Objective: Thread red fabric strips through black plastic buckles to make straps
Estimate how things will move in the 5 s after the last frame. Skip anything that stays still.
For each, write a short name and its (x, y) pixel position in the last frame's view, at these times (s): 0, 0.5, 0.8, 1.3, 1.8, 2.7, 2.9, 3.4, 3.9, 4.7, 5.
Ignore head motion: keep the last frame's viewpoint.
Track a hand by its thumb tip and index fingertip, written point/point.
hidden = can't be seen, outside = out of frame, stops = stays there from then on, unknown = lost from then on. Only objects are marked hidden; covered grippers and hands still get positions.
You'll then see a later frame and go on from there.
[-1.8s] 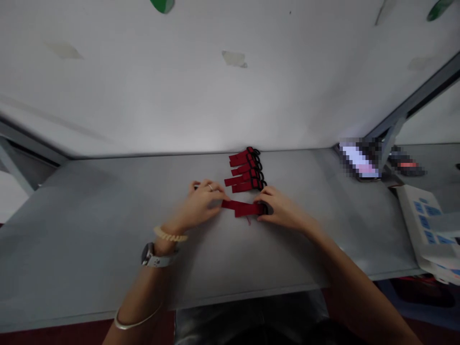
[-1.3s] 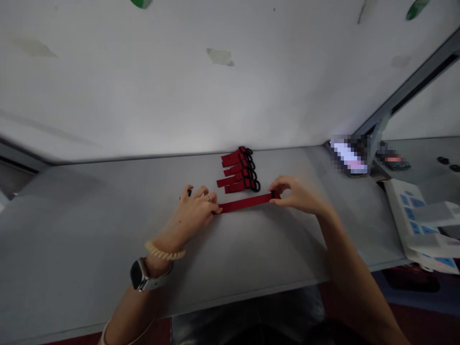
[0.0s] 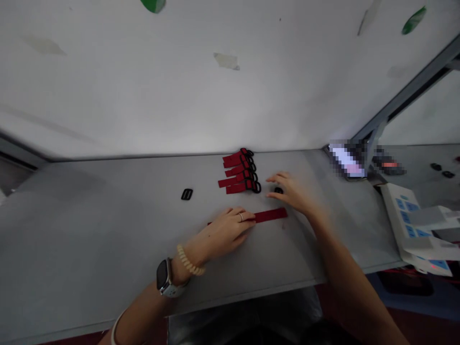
red fabric strip: (257, 218) (247, 226) stops
red fabric strip: (239, 188) (239, 200) (238, 205) (237, 202) (243, 205) (247, 203) (261, 195) (231, 193) (240, 194) (240, 199) (240, 202)
black plastic buckle: (249, 184) (247, 198) (247, 203) (247, 199) (240, 206) (239, 205) (244, 206) (240, 201) (225, 188) (224, 200) (222, 200)
black plastic buckle: (257, 188) (258, 200) (257, 204) (251, 199) hidden hidden hidden (246, 203) (255, 199) (258, 196) (258, 203)
left hand: (247, 233)/(257, 227) (232, 202)/(240, 194) (230, 207)/(234, 201) (236, 204)/(239, 203) (239, 205)/(240, 208) (243, 211)/(242, 198) (246, 213)/(245, 200) (237, 201)/(233, 192) (230, 196)/(225, 187) (225, 206)/(227, 196) (223, 207)/(224, 196)
right hand: (266, 194)/(264, 183) (248, 203)/(247, 196) (249, 209)/(246, 201) (248, 207)/(246, 195) (241, 214)/(239, 202) (252, 202)/(245, 201) (256, 199)/(250, 202) (244, 211)/(243, 201) (251, 207)/(246, 198) (257, 201)/(249, 193) (254, 206)/(252, 201)

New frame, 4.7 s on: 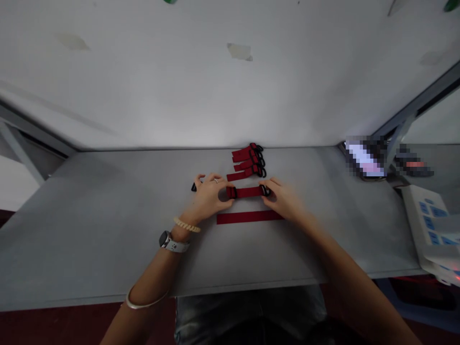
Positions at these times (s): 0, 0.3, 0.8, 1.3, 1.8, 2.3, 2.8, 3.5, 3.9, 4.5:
red fabric strip: (247, 193) (246, 195) (250, 192) (252, 193) (257, 188) (255, 188) (253, 201) (256, 208) (244, 216) (244, 216)
red fabric strip: (241, 174) (241, 174) (241, 174) (241, 174) (241, 174) (241, 174) (241, 174) (247, 181) (243, 197) (250, 202)
black plastic buckle: (231, 193) (229, 192) (194, 174) stops
black plastic buckle: (265, 191) (265, 198) (271, 194) (267, 194) (288, 183) (296, 173) (299, 177) (297, 180) stops
black plastic buckle: (255, 169) (255, 169) (255, 169) (255, 169) (255, 169) (255, 169) (255, 169) (261, 183) (251, 194) (248, 201)
black plastic buckle: (262, 172) (262, 172) (262, 172) (262, 172) (262, 172) (262, 172) (262, 172) (269, 187) (256, 194) hidden
left hand: (232, 198)/(234, 189) (230, 199)/(231, 189) (195, 179)/(197, 173) (220, 190)/(235, 192) (219, 191)/(230, 196) (218, 191)/(228, 198) (237, 206)/(245, 206) (250, 217)/(259, 219) (241, 194)/(243, 193) (245, 198)/(246, 200)
right hand: (264, 196)/(256, 187) (261, 200)/(258, 195) (264, 198)/(262, 192) (260, 201)/(260, 192) (282, 188)/(281, 181) (291, 179)/(291, 171) (291, 178)/(292, 170) (259, 187)/(257, 179) (252, 201)/(246, 188) (247, 210)/(251, 198)

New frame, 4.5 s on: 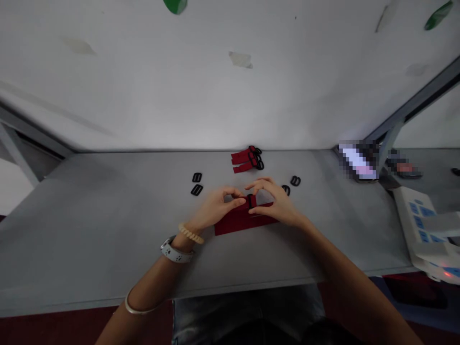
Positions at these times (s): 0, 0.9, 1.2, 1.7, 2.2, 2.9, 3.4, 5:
red fabric strip: (250, 202) (251, 202) (257, 199) (263, 197) (275, 184) (241, 191) (238, 191) (256, 202)
black plastic buckle: (249, 201) (249, 200) (248, 199) (251, 198) (249, 195) (204, 168) hidden (206, 176)
black plastic buckle: hidden hidden hidden hidden (256, 202) (265, 189) (260, 195) (306, 174)
left hand: (245, 199)/(246, 201) (253, 208)/(255, 196) (255, 208)/(252, 193) (256, 207)/(255, 195) (254, 202)/(250, 192) (206, 170)/(203, 165) (215, 179)/(220, 176) (253, 222)/(255, 208)
right hand: (247, 211)/(251, 199) (249, 201)/(256, 203) (265, 196)/(265, 201) (273, 198)/(266, 199) (262, 196)/(251, 184) (263, 195)/(262, 185) (259, 200)/(255, 189) (302, 178)/(308, 172)

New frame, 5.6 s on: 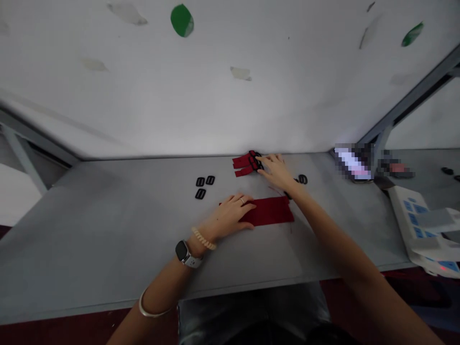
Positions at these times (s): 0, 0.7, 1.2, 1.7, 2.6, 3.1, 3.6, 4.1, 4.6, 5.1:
red fabric strip: (245, 171) (240, 194) (245, 194) (244, 199) (241, 192) (231, 184) (242, 188) (243, 190) (247, 189) (249, 184)
black plastic buckle: (254, 164) (249, 192) (242, 195) (245, 197) (251, 201) (240, 186) (216, 173) (196, 183) (191, 185) (191, 185)
black plastic buckle: (260, 167) (252, 192) hidden hidden hidden (251, 194) (262, 189) (263, 189) (259, 188) (274, 179)
left hand: (255, 228)/(257, 209) (237, 190)/(236, 200) (242, 192)/(241, 201) (253, 203)/(250, 190) (257, 208)/(250, 196) (242, 189)/(236, 186) (219, 177)/(217, 174) (197, 184)/(194, 179) (242, 200)/(250, 192) (241, 198)/(247, 190)
right hand: (261, 171)/(258, 160) (249, 197)/(249, 188) (244, 201)/(246, 193) (249, 197)/(249, 199) (251, 194)/(246, 196) (246, 203)/(245, 185) (258, 195)/(252, 187) (263, 193)/(255, 185) (260, 190)/(252, 181) (272, 184)/(265, 174)

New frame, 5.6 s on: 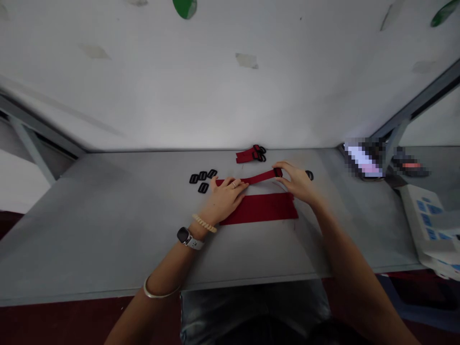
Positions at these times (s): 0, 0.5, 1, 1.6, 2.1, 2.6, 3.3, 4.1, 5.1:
red fabric strip: (252, 180) (260, 189) (248, 194) stops
red fabric strip: (246, 158) (246, 158) (246, 158) (251, 175) (245, 184) (245, 183) (242, 187) (245, 187) (254, 186)
black plastic buckle: (278, 172) (298, 169) stops
black plastic buckle: (256, 154) (256, 154) (258, 163) (260, 175) (245, 183) (245, 183) (244, 185) hidden (199, 171)
black plastic buckle: (262, 158) (262, 158) (263, 166) (265, 175) (251, 183) (250, 183) hidden hidden (269, 182)
left hand: (243, 192)/(250, 185) (259, 208)/(259, 192) (264, 215)/(265, 192) (246, 188)/(249, 171) (239, 183)/(242, 185) (240, 182)/(241, 190) (246, 195)/(248, 181) (254, 201)/(245, 190) (200, 177)/(197, 170)
right hand: (275, 177)/(270, 168) (297, 173)/(291, 167) (262, 167)/(253, 154) (259, 178)/(254, 176) (249, 188)/(243, 181) (247, 189)/(242, 178) (247, 192)/(250, 192) (248, 187)/(247, 189) (269, 187)/(260, 180)

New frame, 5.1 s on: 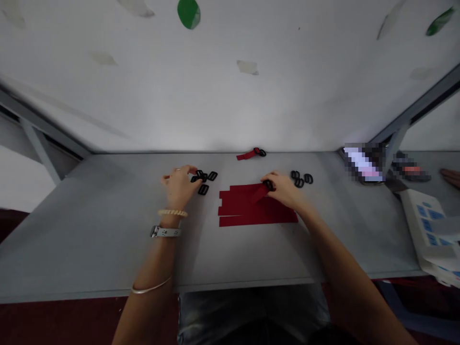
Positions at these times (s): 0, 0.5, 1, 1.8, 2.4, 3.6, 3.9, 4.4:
red fabric strip: (248, 196) (248, 196) (248, 196) (248, 196) (248, 196) (262, 188) (262, 190) (262, 194)
red fabric strip: (254, 189) (257, 190) (258, 183) (259, 180) (258, 182) (259, 182) (258, 183) (258, 187)
black plastic buckle: (269, 185) (269, 187) (283, 176) (293, 170) (289, 176) hidden hidden (293, 169)
left hand: (201, 179)/(199, 172) (241, 197)/(253, 194) (243, 196)/(250, 189) (244, 197)/(252, 188) (244, 196)/(252, 187) (248, 200)/(254, 190) (248, 202)/(255, 195) (243, 200)/(255, 196)
right hand: (269, 190)/(260, 183) (269, 191)/(259, 185) (282, 183)/(279, 178) (293, 177)/(289, 168) (285, 182)/(281, 174) (272, 181)/(269, 179) (275, 179)/(273, 177) (269, 185)/(269, 184)

